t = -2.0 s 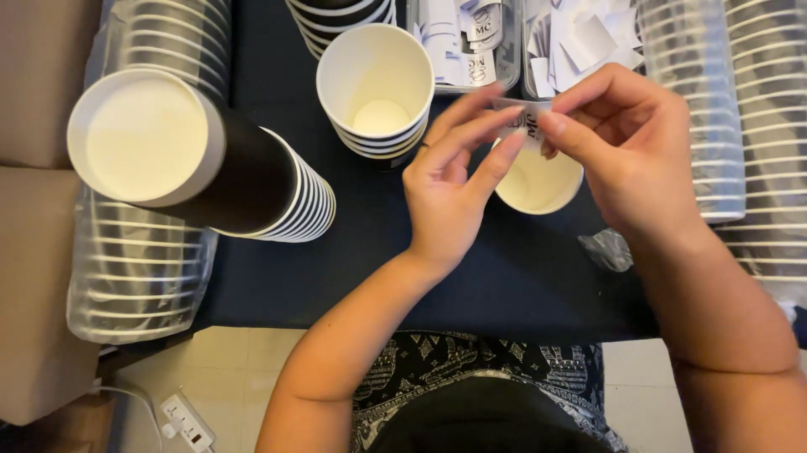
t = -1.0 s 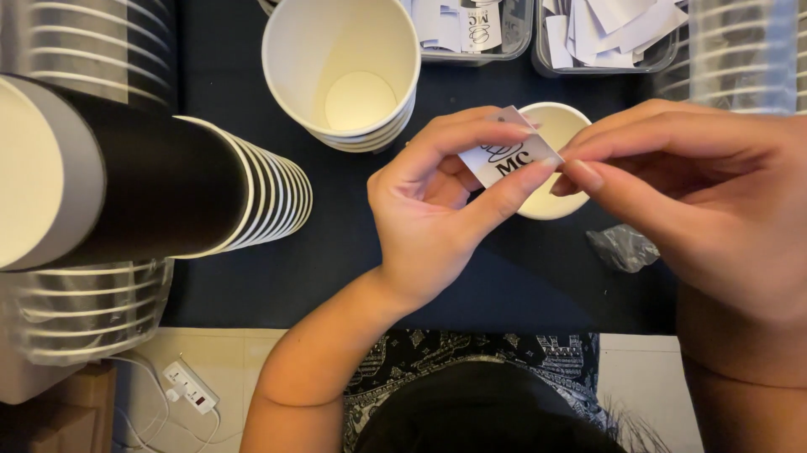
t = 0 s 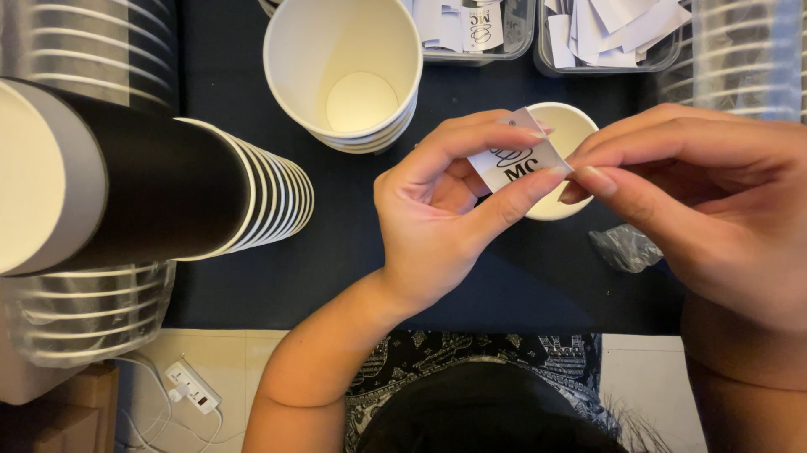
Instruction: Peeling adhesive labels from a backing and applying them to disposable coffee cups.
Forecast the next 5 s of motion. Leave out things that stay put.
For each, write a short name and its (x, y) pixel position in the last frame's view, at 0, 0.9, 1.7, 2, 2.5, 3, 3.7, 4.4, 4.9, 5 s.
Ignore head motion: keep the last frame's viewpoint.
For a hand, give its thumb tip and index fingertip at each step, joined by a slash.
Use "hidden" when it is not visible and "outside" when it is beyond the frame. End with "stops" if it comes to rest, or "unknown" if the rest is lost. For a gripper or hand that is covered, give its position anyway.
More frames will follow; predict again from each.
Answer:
white MC Coffee label: (518, 155) (521, 155) (523, 156) (524, 156) (524, 152) (522, 152) (557, 169) (574, 120) (597, 114) (674, 71)
left hand: (548, 187)/(526, 144) (551, 188)/(533, 144) (552, 190)/(535, 146) (552, 193)/(535, 145) (549, 190)/(532, 144) (547, 188)/(532, 138) (574, 200)/(572, 150) (528, 166)/(532, 142) (600, 232)/(545, 127) (607, 265)/(492, 73)
right hand: (585, 174)/(572, 175) (586, 174)/(572, 178) (584, 174)/(575, 179) (586, 179)/(577, 180) (577, 169)/(576, 176) (580, 171)/(574, 172) (585, 169)/(591, 168) (678, 12)/(691, 22) (637, 132)/(644, 122) (723, 60)/(746, 63)

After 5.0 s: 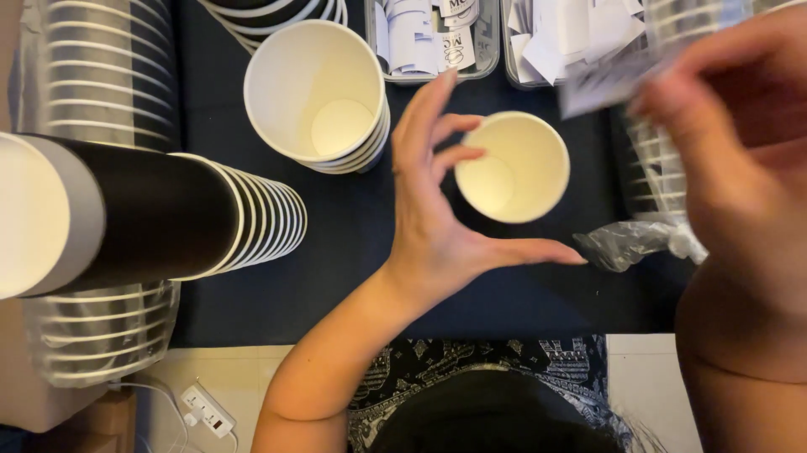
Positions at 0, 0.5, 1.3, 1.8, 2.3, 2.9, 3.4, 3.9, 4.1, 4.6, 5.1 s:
black paper coffee cup: (512, 167) (502, 111) (543, 114) (528, 128) (527, 169) (553, 211) (518, 146) (525, 159) stops
white MC Coffee label: (612, 81) hidden hidden hidden hidden hidden (613, 126) (544, 195) (546, 196) (541, 194) (531, 182)
left hand: (568, 261)/(440, 94) (513, 193)/(486, 87) (549, 205)/(463, 89) (541, 190)/(452, 111) (517, 230)/(521, 152) (488, 288)/(578, 153) (548, 217)/(503, 139) (531, 241)/(479, 108) (531, 234)/(484, 110) (534, 212)/(483, 111) (500, 168)/(486, 110)
right hand: (652, 68)/(671, 69) (488, 192)/(552, 10) (582, 92)/outside (476, 170)/(688, 4) (568, 157)/outside (651, 233)/outside (657, 113)/(660, 102) (578, 180)/(589, 185) (580, 181)/(594, 188) (571, 183)/(591, 183) (554, 171)/(587, 169)

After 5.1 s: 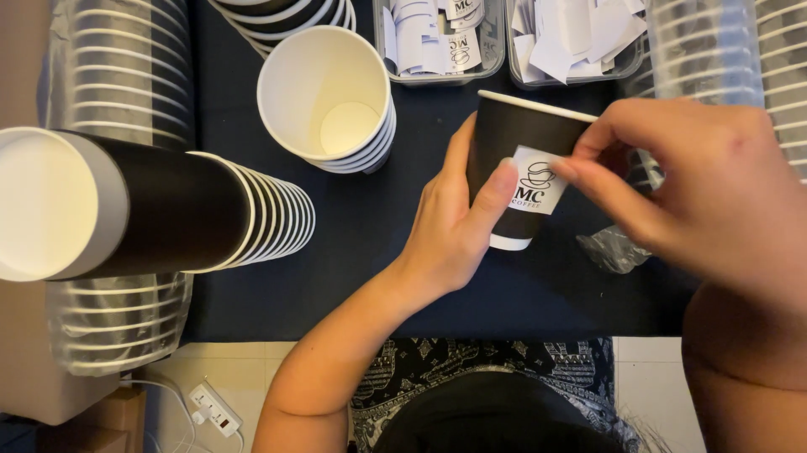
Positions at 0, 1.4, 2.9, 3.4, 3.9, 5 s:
black paper coffee cup: (526, 164) (515, 166) (518, 147) (556, 146) (315, 47) (317, 92)
white MC Coffee label: (535, 181) (511, 167) (519, 173) (526, 223) hidden hidden
left hand: (504, 167)/(491, 112) (456, 142)/(515, 145) (460, 168)/(457, 103) (465, 183)/(484, 101) (504, 166)/(488, 189) (471, 134)/(466, 111)
right hand: (558, 170)/(590, 169) (540, 97)/(662, 149) (462, 180)/(559, 223) (522, 199)/(631, 27) (272, 149)/outside (448, 15)/(467, 12)

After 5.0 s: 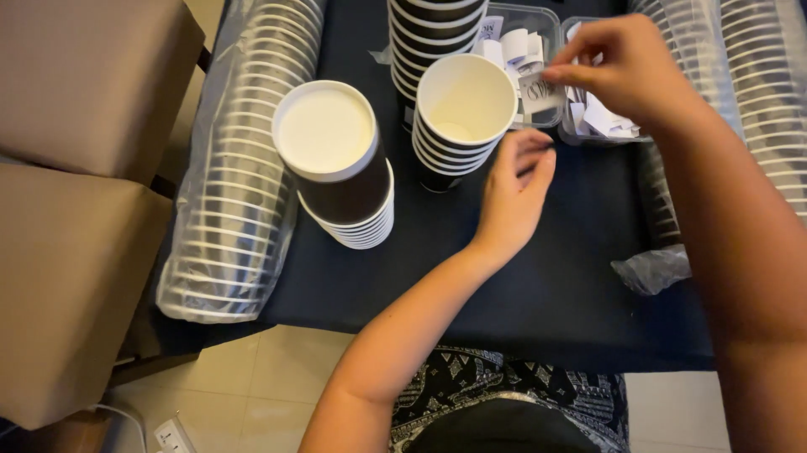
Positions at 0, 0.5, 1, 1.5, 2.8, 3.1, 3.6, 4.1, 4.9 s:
white MC Coffee label: (540, 92) (572, 170) (578, 181) (583, 185) (584, 186) (596, 171) (603, 173) (613, 159) hidden
left hand: (550, 158)/(547, 141) (593, 178)/(590, 166) (600, 192)/(595, 170) (610, 201)/(600, 174) (611, 201)/(603, 174) (610, 192)/(607, 165) (600, 176)/(600, 174) (590, 185)/(591, 165) (416, 219)/(278, 254)
right hand: (538, 76)/(552, 76) (600, 180)/(598, 177) (607, 199)/(602, 198) (616, 207)/(612, 206) (616, 209)/(613, 208) (618, 191)/(623, 198) (613, 190)/(616, 194) (675, 123)/(657, 115) (487, 193)/(570, 82)

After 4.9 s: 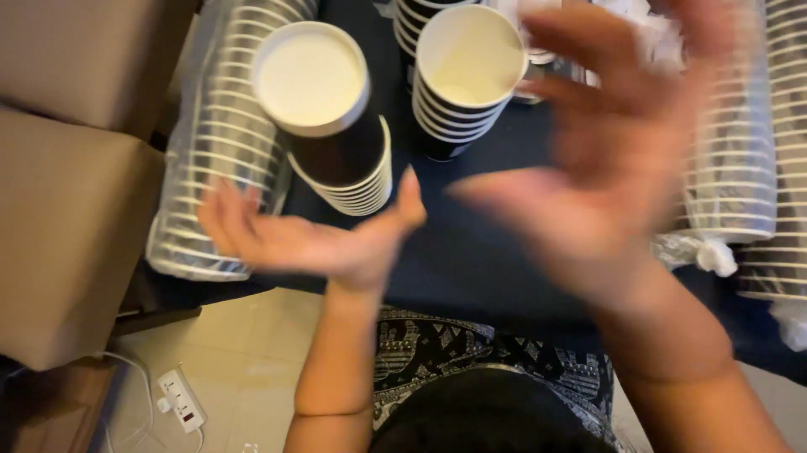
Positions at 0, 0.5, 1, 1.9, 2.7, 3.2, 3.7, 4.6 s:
black paper coffee cup: (319, 101) (471, 139) (615, 175) (558, 146) (574, 167) (577, 168) (586, 175) (590, 166)
white MC Coffee label: hidden hidden (653, 310) (755, 89) (593, 176) (595, 176) (597, 180) (598, 183)
left hand: (414, 179)/(262, 203) (376, 162)/(266, 107) (563, 218)/(588, 203) (590, 169)/(557, 115) (572, 142)/(559, 127) (593, 167)/(561, 135) (588, 159)/(568, 138) (573, 151)/(561, 121)

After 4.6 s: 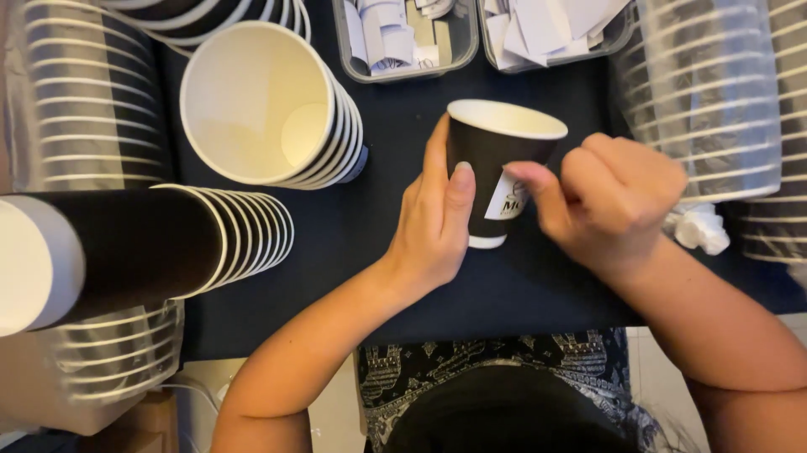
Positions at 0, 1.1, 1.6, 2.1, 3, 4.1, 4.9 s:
black paper coffee cup: (498, 170) (526, 155) (434, 28) (251, 99) stops
white MC Coffee label: (509, 195) (504, 222) hidden hidden hidden hidden hidden
white MC Coffee label: hidden hidden hidden hidden (458, 110) (475, 163) (476, 165)
left hand: (459, 170)/(453, 114) (471, 190)/(466, 106) (457, 174)/(468, 155) (459, 176)/(468, 133) (443, 160)/(430, 88) (495, 179)/(488, 140) (496, 182)/(492, 144)
right hand: (501, 176)/(576, 208) (519, 198)/(572, 82) unknown

